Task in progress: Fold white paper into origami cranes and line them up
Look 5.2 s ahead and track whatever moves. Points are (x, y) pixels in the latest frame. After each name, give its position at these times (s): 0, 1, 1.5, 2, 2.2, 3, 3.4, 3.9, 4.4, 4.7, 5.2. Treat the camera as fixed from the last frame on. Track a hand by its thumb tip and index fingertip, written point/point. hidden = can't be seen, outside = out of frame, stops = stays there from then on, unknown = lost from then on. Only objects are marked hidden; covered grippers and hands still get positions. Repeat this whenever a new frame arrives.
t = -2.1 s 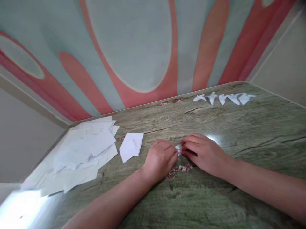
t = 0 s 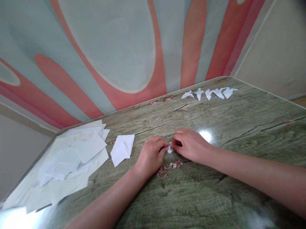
left hand: (168, 148)/(171, 148) (168, 152)/(171, 140) (168, 152)/(170, 140) (169, 158)/(169, 156) (169, 156)/(169, 158) (167, 152)/(167, 154) (166, 151)/(167, 153) (167, 151)/(167, 154) (168, 151)/(170, 152) stops
right hand: (173, 146)/(176, 148) (174, 150)/(173, 146) (173, 149)/(175, 149) (174, 151)/(178, 154) (175, 151)/(177, 154) (173, 149)/(175, 152) (174, 149)/(175, 152) (174, 149)/(175, 152) (179, 151)/(175, 153) (182, 161)/(177, 158) (184, 161)/(180, 161)

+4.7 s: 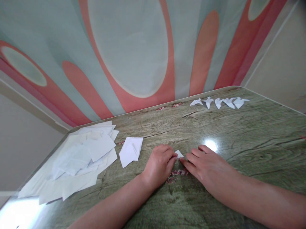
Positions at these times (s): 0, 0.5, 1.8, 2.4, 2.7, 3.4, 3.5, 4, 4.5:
left hand: (176, 158)/(179, 158) (177, 158)/(179, 158) (175, 157)/(178, 155) (173, 155)/(178, 152) (175, 155)/(178, 151) (174, 156)/(179, 152) (176, 157)/(180, 151) (176, 155)/(177, 150) (175, 154)/(180, 154)
right hand: (190, 168)/(185, 165) (192, 168)/(188, 168) (184, 155)/(182, 155) (181, 154)/(182, 155) (181, 153)/(181, 154) (181, 151)/(182, 153) stops

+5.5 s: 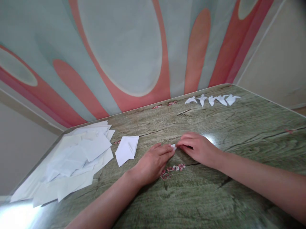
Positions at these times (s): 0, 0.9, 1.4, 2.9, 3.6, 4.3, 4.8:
left hand: (169, 160)/(178, 154) (171, 159)/(178, 156) (165, 154)/(170, 150) (171, 147)/(168, 150) (179, 156)/(172, 147) (173, 146)/(172, 151) (172, 148)/(170, 154)
right hand: (180, 145)/(177, 148) (183, 148)/(176, 151) (185, 142)/(178, 145) (176, 149)/(173, 145) stops

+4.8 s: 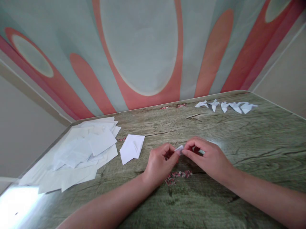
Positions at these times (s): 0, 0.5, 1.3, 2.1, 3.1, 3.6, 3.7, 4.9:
small white origami paper: (179, 149) (178, 152) (182, 158) (183, 158) (180, 151) (180, 153) (181, 153) (178, 156)
left hand: (180, 152)/(177, 158) (180, 155)/(183, 151) (180, 156)/(183, 158) (184, 157)/(181, 151) (178, 151)/(175, 148) (172, 150)/(174, 151) (173, 152)/(175, 153) (178, 152)/(173, 153)
right hand: (185, 151)/(187, 153) (185, 153)/(187, 156) (185, 157)/(185, 160) (186, 155)/(186, 158) (189, 156)/(186, 158) (184, 151)/(183, 148) (182, 154)/(182, 152) (183, 154)/(185, 153)

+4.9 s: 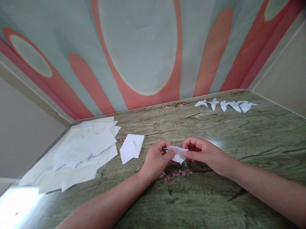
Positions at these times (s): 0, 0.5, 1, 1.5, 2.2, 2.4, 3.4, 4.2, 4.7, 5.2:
small white origami paper: (178, 155) (179, 160) (176, 163) (175, 162) (181, 158) (181, 160) (183, 161) (182, 164) stops
left hand: (178, 151)/(173, 152) (180, 163)/(181, 151) (179, 161)/(179, 156) (177, 153)/(177, 156) (178, 153)/(175, 155) (178, 152)/(176, 155) (181, 154)/(178, 156) (180, 152)/(178, 156) (179, 154)/(181, 155) (178, 155)/(179, 160)
right hand: (182, 153)/(185, 152) (184, 154)/(187, 153) (181, 152)/(183, 158) (180, 156)/(183, 159) (183, 149)/(183, 151) (183, 150)/(183, 152) (182, 153)/(179, 154) (182, 155)/(178, 157) (182, 154)/(181, 158) (182, 154)/(185, 159)

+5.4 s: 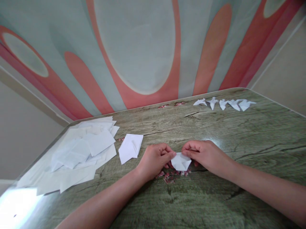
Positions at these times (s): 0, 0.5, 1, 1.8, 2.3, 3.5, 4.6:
small white origami paper: (181, 162) (186, 160) (187, 162) (188, 164) (187, 164) (186, 159) (186, 163)
left hand: (176, 153)/(175, 158) (179, 151)/(178, 158) (182, 154)/(179, 159) (181, 155)/(179, 160) (182, 155)/(179, 161) (178, 154)/(179, 161) (182, 156)/(180, 163)

